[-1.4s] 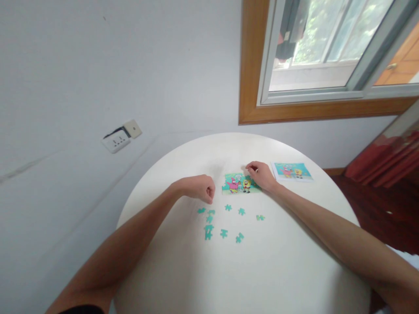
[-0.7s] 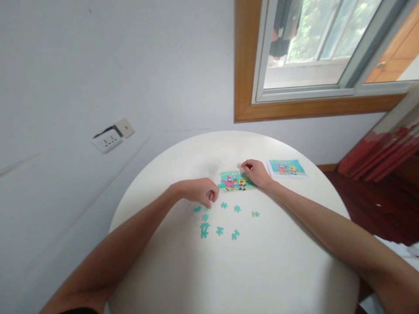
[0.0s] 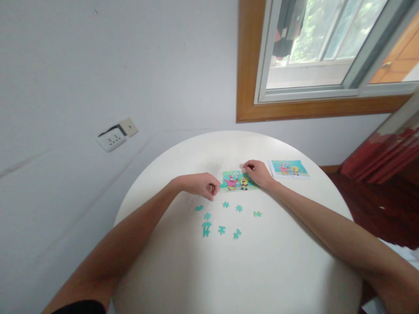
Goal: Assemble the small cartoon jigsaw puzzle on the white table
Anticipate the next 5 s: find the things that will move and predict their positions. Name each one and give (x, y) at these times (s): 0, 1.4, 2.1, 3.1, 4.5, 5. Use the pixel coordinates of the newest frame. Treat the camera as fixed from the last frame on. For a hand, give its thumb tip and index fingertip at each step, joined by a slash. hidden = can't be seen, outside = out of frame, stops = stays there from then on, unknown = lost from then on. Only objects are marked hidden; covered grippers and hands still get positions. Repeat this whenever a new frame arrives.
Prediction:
light teal jigsaw piece: (213, 196) (222, 173) (224, 173) (224, 173) hidden hidden
green and yellow jigsaw piece: (257, 214) (257, 214) (257, 214) (257, 216) (241, 172) (241, 172)
left hand: (213, 201)/(213, 197) (221, 173)/(221, 173) (215, 173)/(222, 175) (217, 171)/(223, 172) (230, 182)/(237, 176) (229, 182)/(236, 176)
right hand: (248, 168)/(243, 169) (246, 170)/(242, 170) (251, 183)/(247, 186) (262, 215)/(260, 218) (243, 169)/(243, 171) (244, 170)/(243, 172)

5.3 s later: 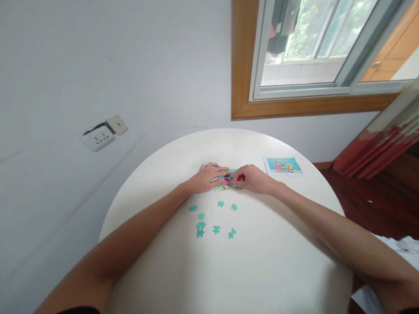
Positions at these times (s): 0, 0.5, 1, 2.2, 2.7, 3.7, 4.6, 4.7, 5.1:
teal jigsaw piece: (234, 207) (232, 206) (231, 180) (240, 168) (239, 169) (240, 170) hidden hidden hidden
left hand: (224, 181)/(231, 175) (224, 181)/(232, 175) (225, 181)/(231, 174) (225, 181)/(231, 174) (225, 181)/(231, 174) (225, 181)/(231, 174) (210, 164)/(213, 160) (205, 163)/(208, 159) (206, 165)/(208, 165)
right hand: (237, 183)/(236, 185) (236, 208)/(234, 205) (235, 179)/(233, 181) (242, 167)/(241, 168) (241, 168)/(239, 169) (246, 167)/(240, 170) (258, 158)/(250, 158) (260, 157)/(252, 158) (257, 162)/(251, 162)

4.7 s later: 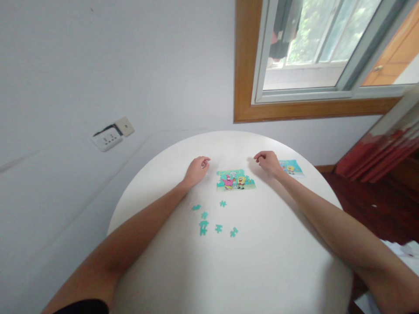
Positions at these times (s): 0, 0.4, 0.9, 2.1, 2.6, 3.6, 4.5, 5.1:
teal jigsaw piece: (234, 232) (234, 232) (234, 232) (234, 232) (234, 232) (234, 233) (241, 163) (245, 171)
left hand: (208, 164)/(211, 161) (208, 166)/(211, 166) (209, 167)/(212, 168) (210, 167)/(213, 168) (210, 167)/(213, 168) (210, 168)/(214, 168) (215, 167)/(218, 168) (224, 177)/(228, 175)
right hand: (262, 159)/(254, 160) (259, 164)/(253, 164) (258, 165)/(253, 167) (236, 175)/(230, 176) (221, 204)/(217, 209) (238, 234)/(236, 232) (241, 165)/(240, 166) (246, 168)/(246, 170)

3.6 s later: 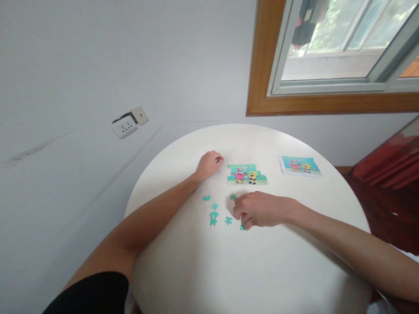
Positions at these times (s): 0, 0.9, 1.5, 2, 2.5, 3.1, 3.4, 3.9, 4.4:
teal jigsaw piece: (243, 226) (253, 156) (256, 165) (256, 165) hidden hidden hidden hidden hidden
teal jigsaw piece: (214, 207) (214, 207) (214, 207) (214, 207) (214, 207) (214, 206) (217, 206) (223, 206) (258, 162)
left hand: (221, 160)/(224, 160) (225, 160)/(228, 160) (235, 170)/(238, 169) (235, 170)/(239, 169) (235, 169)/(239, 166) (234, 168)/(237, 167) stops
right hand: (247, 227)/(245, 225) (254, 158)/(252, 160) (257, 162)/(257, 164) (258, 164)/(256, 165) (261, 158)/(259, 161) (222, 206)/(215, 208) (221, 209)/(220, 211) (227, 208)/(223, 210) (256, 158)/(258, 159)

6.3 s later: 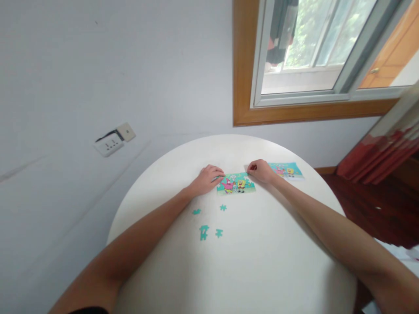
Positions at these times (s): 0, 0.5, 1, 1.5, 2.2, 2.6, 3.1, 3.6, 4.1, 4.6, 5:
teal jigsaw piece: (223, 208) (223, 208) (223, 208) (224, 209) (227, 188) (247, 170) (247, 170) (248, 172) (247, 167) (246, 174) (247, 176)
right hand: (250, 171)/(248, 173) (250, 171)/(248, 173) (235, 180)/(231, 182) (226, 211)/(224, 212) (232, 194)/(231, 196) (247, 171)/(247, 171) (248, 169)/(248, 171) (248, 170)/(249, 171) (247, 169)/(246, 168) (248, 174)/(247, 175) (247, 176)/(246, 177)

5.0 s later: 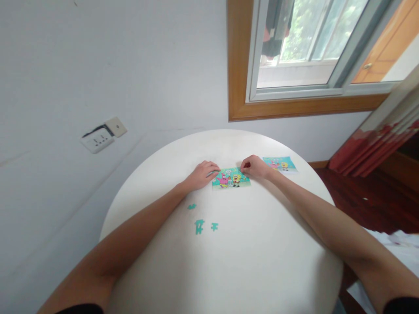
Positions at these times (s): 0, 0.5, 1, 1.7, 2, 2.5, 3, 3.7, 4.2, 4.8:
teal jigsaw piece: (214, 227) (214, 227) (214, 227) (215, 231) (223, 183) (248, 171) (247, 173) (245, 171) hidden hidden
teal jigsaw piece: (200, 222) (200, 222) (200, 222) (200, 222) (200, 222) (200, 222) (200, 222) (200, 222) (201, 221) (218, 208)
right hand: (243, 171)/(242, 172) (249, 166)/(241, 169) (229, 186)/(223, 189) (221, 233)/(216, 234) (229, 191)/(228, 194) (249, 173)/(248, 174) (248, 174)/(247, 175) (242, 171)/(242, 172) (213, 221)/(199, 223) (226, 214)/(221, 213)

